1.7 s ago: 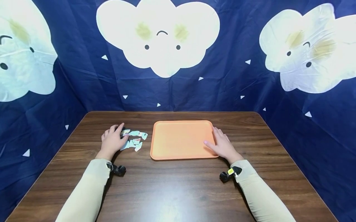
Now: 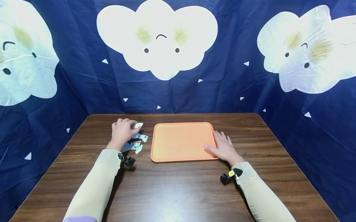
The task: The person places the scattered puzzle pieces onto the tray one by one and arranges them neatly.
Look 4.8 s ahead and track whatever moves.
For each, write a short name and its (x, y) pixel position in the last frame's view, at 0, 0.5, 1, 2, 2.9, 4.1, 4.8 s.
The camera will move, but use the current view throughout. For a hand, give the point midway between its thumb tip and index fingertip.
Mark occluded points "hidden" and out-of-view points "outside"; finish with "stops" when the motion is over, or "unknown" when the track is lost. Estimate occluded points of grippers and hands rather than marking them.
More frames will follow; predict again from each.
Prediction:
mint and cream puzzle piece: (137, 125) (150, 126) (158, 128) (168, 133) stops
left hand: (132, 126) (146, 125) (155, 128) (165, 133) (155, 130) (125, 142) (124, 145)

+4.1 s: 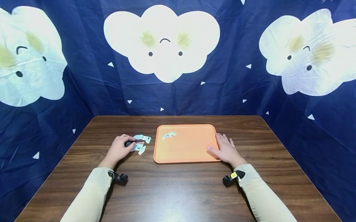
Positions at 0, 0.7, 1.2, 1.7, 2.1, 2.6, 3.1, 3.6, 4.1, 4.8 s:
wide mint puzzle piece with dark mark: (129, 146) (129, 147) (127, 147) (126, 146) (127, 145) (129, 142) (139, 137) (149, 134) (158, 132) (170, 131)
left hand: (129, 142) (128, 145) (124, 146) (120, 144) (121, 145) (122, 141) (133, 135) (144, 132) (154, 131) (165, 130)

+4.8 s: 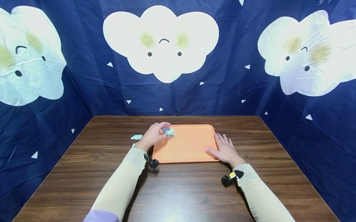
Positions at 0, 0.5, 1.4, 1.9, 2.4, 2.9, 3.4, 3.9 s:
wide mint puzzle piece with dark mark: (169, 131) (176, 131) (182, 133) stops
left hand: (164, 130) (172, 129) (178, 131) (178, 133) (178, 133) (172, 131) (159, 131) (144, 133)

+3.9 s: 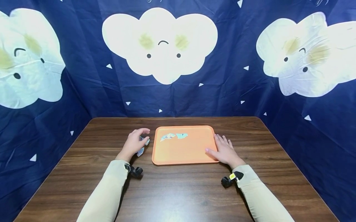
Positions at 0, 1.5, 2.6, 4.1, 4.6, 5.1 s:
long mint puzzle piece: hidden (136, 138) (141, 138) (171, 135) (180, 134) (188, 135)
left hand: (144, 134) (132, 135) (138, 135) (169, 131) (179, 131) (186, 132)

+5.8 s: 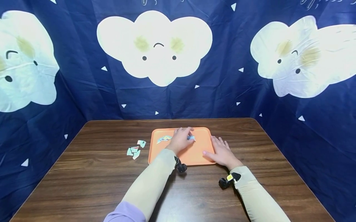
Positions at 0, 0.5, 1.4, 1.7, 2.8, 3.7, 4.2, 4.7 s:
left hand: (190, 135) (191, 136) (191, 132) (189, 129) (156, 133) (140, 139) (138, 141) (137, 142)

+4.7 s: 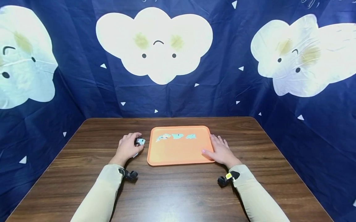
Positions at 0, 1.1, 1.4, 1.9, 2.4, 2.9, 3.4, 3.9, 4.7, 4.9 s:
small mint puzzle piece with black spot: (141, 141) (144, 140) (147, 137) (158, 134) (168, 133) (177, 132) (185, 132) (193, 133) (199, 136) (200, 137)
left hand: (136, 140) (139, 138) (143, 136) (154, 132) (165, 131) (174, 131) (183, 131) (190, 132) (198, 136) (198, 136)

